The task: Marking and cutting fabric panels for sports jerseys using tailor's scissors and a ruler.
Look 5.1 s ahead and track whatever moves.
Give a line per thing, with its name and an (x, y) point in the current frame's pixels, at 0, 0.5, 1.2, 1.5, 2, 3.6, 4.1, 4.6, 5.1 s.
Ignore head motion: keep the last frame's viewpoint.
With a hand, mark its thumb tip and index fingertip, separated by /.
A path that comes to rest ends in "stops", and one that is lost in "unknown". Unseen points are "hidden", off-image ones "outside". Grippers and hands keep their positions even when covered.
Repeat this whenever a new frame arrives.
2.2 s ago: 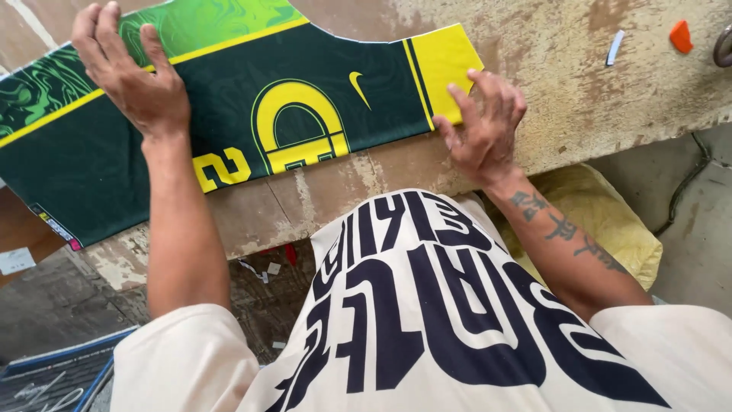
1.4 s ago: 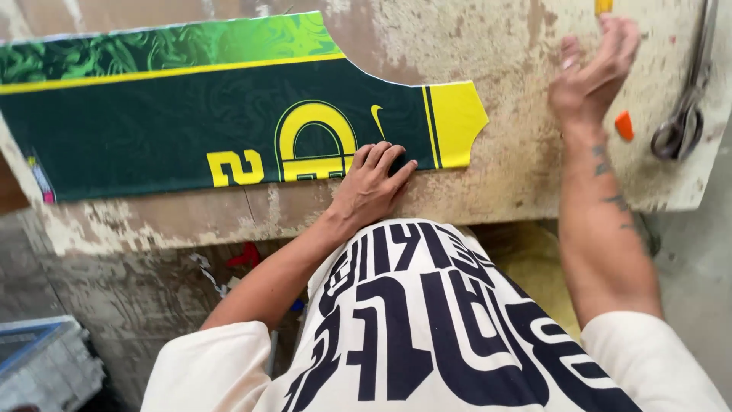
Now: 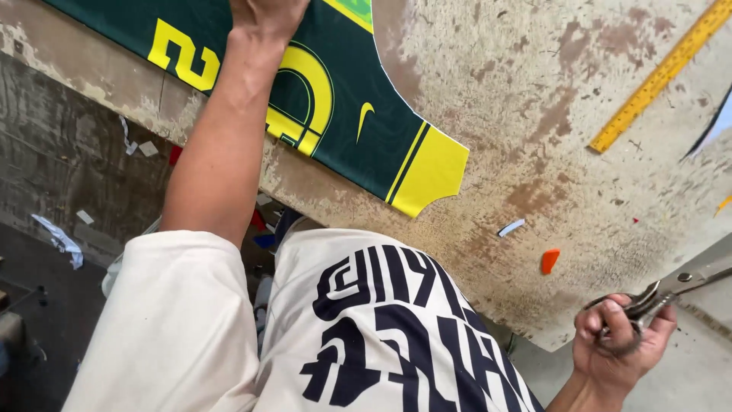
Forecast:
green and yellow jersey front panel: (284, 84) (325, 107) (336, 130) (338, 132) (336, 131) (208, 25) outside outside outside
large metal tailor's scissors: (669, 288) (548, 211) (474, 173) (468, 179) (469, 175) (409, 162) (386, 147) (361, 132) (340, 117)
right hand: (611, 302)/(663, 295) (581, 285)/(568, 221) (498, 247)/(506, 186) (484, 249)/(498, 191) (482, 248)/(495, 188) (384, 225)/(423, 173) (351, 206)/(395, 160) (312, 181)/(367, 145) (282, 154)/(346, 124)

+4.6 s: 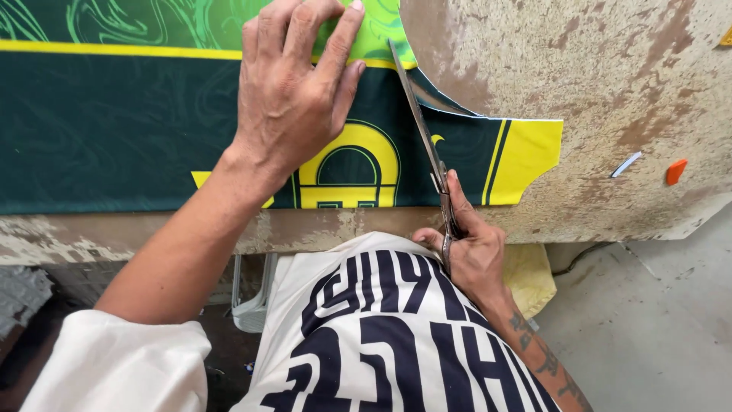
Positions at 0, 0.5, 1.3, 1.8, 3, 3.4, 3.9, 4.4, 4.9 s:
green and yellow jersey front panel: (217, 109) (211, 102) (212, 128) stops
large metal tailor's scissors: (435, 162) (406, 162) (524, 165) (607, 156) (591, 152) stops
yellow ruler: (726, 38) hidden hidden hidden (468, 161) (352, 217) (379, 183) (384, 177) (379, 176)
orange tailor's chalk: (676, 172) (676, 172) (676, 172) (676, 172) (676, 172) (671, 179) (631, 209) (488, 242) (441, 225)
thin curved green fabric strip: (426, 89) (426, 89) (441, 40) (437, 63) hidden hidden hidden hidden hidden
left hand: (362, 54)/(355, 4) (360, 49)/outside (240, 63)/outside (214, 41)/outside (415, 212)/(432, 177) (323, 212)/(351, 193) (358, 187)/(396, 179) stops
right hand: (414, 236)/(451, 176) (374, 227)/(423, 171) (514, 194)/(524, 170) (561, 186)/(617, 162) (440, 228)/(445, 197) (676, 164)/(708, 152) (622, 206)/(634, 207) (489, 245)/(488, 237) (437, 232)/(439, 230)

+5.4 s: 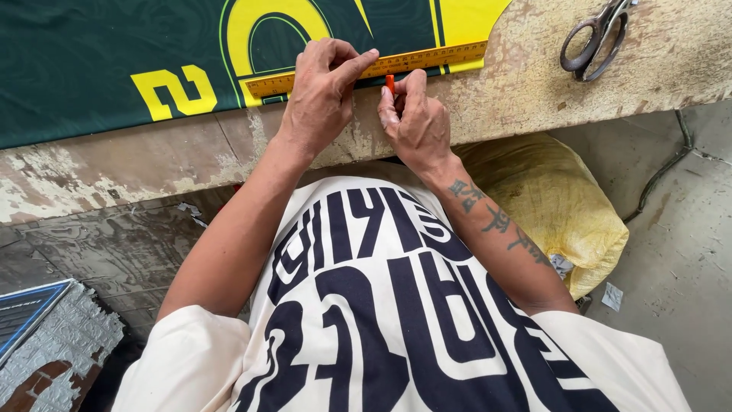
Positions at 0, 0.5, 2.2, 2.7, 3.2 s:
green and yellow jersey front panel: (166, 46) (166, 46) (166, 46) (175, 8) (177, 3)
yellow ruler: (366, 69) (367, 67) hidden outside outside
orange tailor's chalk: (390, 84) (388, 86) (413, 122) (402, 76) (390, 84)
right hand: (384, 91)/(398, 91) (382, 89)/(395, 93) (413, 121)/(421, 108) (407, 65)/(408, 73) (391, 75)/(403, 80)

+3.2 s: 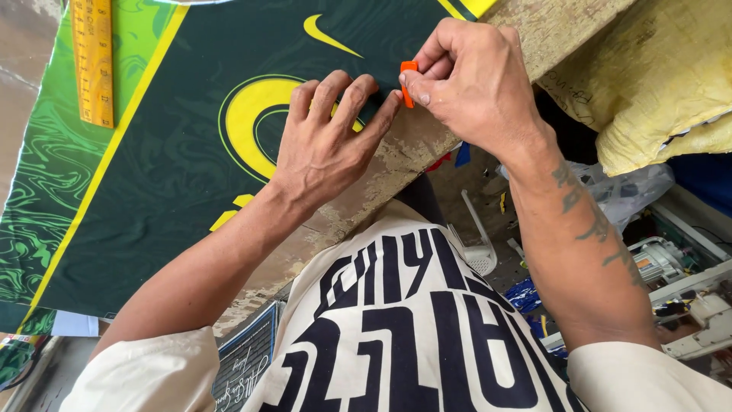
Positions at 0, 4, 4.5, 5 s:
large metal tailor's scissors: hidden (395, 174) (390, 160) (383, 144)
right hand: (404, 78)/(421, 77) (363, 238)/(399, 192) (346, 220)/(388, 183) (338, 207)/(388, 164)

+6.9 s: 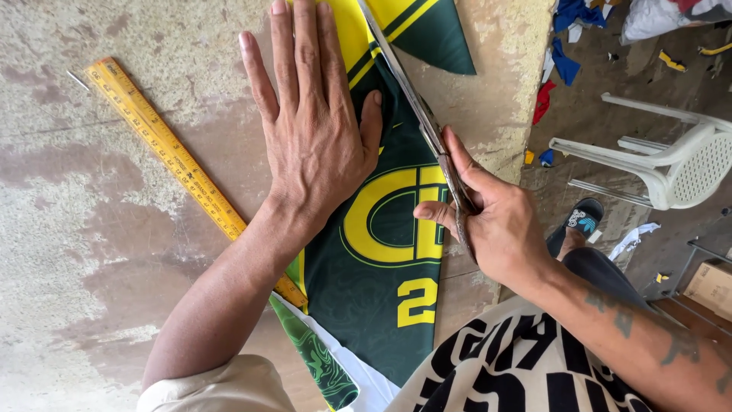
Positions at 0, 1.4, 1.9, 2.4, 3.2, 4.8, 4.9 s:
green and yellow jersey front panel: (372, 229) (367, 223) (367, 223) (367, 223) (72, 116) hidden hidden
large metal tailor's scissors: (435, 140) (505, 89) (576, 117) (495, 32) outside hidden hidden
left hand: (375, 88)/(327, 14) (331, 57)/outside (361, 101)/outside unknown
right hand: (422, 217)/(449, 136) (506, 127)/(516, 67) (559, 188)/(606, 111) (529, 143)/(535, 42) outside unknown

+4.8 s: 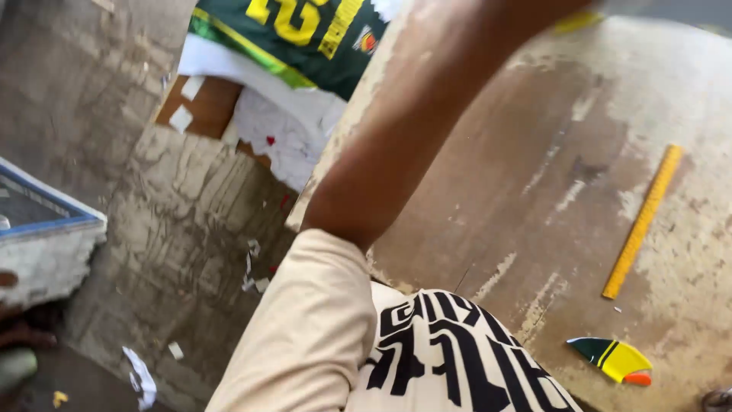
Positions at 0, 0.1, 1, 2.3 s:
green and yellow jersey front panel: hidden hidden (476, 48) (513, 67)

